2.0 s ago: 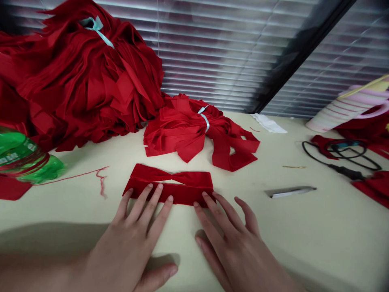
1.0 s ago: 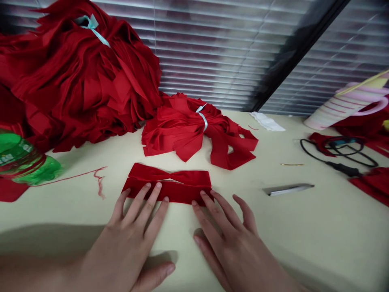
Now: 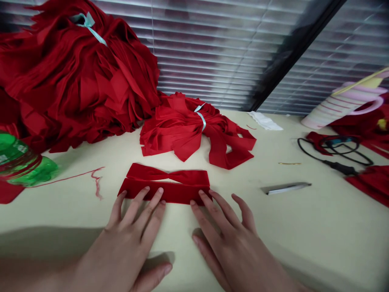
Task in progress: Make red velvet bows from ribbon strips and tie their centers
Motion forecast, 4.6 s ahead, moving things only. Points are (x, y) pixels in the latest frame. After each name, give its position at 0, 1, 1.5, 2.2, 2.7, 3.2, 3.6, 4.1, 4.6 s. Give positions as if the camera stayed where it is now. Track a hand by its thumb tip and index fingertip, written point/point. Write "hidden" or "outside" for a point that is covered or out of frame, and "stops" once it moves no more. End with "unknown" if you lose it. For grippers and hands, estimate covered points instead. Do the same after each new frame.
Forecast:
left hand: (170, 262)/(169, 206) (169, 260)/(160, 203) (166, 256)/(156, 199) (168, 255)/(157, 199) (167, 259)/(156, 200) (166, 260)/(157, 198) (165, 254)/(161, 205) (166, 251)/(164, 217) (165, 253)/(165, 219)
right hand: (192, 231)/(189, 205) (165, 228)/(159, 199) (162, 227)/(160, 200) (164, 225)/(161, 198) (162, 224)/(160, 199) (164, 223)/(160, 200) (166, 223)/(160, 200) (169, 224)/(159, 200) (164, 227)/(159, 201)

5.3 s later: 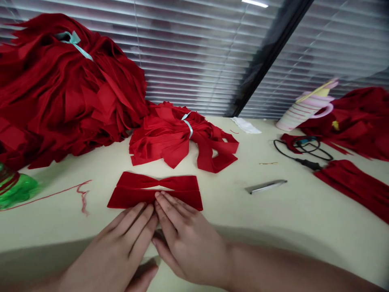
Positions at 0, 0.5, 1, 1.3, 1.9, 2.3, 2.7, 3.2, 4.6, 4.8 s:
right hand: (154, 239)/(154, 204) (195, 231)/(191, 208) (198, 241)/(190, 229) (199, 241)/(192, 239) (199, 239)/(193, 238) (199, 229)/(193, 215) (199, 228)/(194, 212) (199, 228)/(195, 213) (199, 228)/(195, 213) (199, 232)/(192, 217)

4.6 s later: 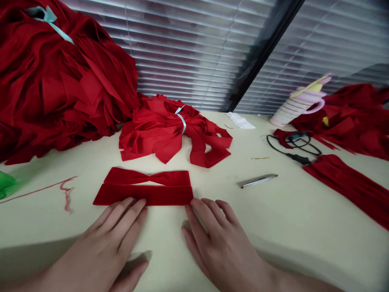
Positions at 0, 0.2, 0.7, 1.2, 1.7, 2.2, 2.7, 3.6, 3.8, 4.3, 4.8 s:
left hand: (140, 256)/(151, 212) (141, 254)/(151, 212) (142, 255)/(153, 213) (139, 249)/(148, 209) (132, 206)/(139, 208) (132, 209)/(143, 204) (131, 210)/(145, 202) (133, 209)/(144, 205) (134, 210)/(145, 203) (134, 210)/(145, 204) (135, 208)/(143, 207)
right hand: (188, 223)/(185, 209) (188, 227)/(182, 213) (188, 233)/(181, 221) (149, 205)/(146, 206) (150, 203)/(149, 209) (150, 201)/(149, 204) stops

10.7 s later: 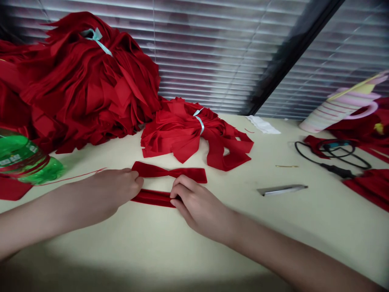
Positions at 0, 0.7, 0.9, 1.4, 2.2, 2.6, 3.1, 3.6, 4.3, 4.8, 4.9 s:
red velvet ribbon strip: (166, 200) (172, 202) (172, 202) (174, 201) (174, 200) (174, 200) (175, 200) (174, 200) (169, 204) stops
left hand: (121, 191)/(136, 197) (167, 196)/(165, 207) (165, 197)/(168, 205) (156, 198)/(166, 206) (150, 198)/(166, 205) (152, 197)/(166, 205) (163, 196)/(168, 205) (164, 195)/(165, 206) (157, 198)/(165, 207) (160, 197)/(164, 207) (163, 197)/(165, 208)
right hand: (175, 199)/(173, 203) (175, 198)/(175, 202) (176, 199)/(175, 203) (179, 198)/(180, 204) (200, 204)/(200, 205) (211, 201)/(212, 208) (215, 199)/(213, 207) (221, 197)/(217, 206) (173, 204)/(171, 208) stops

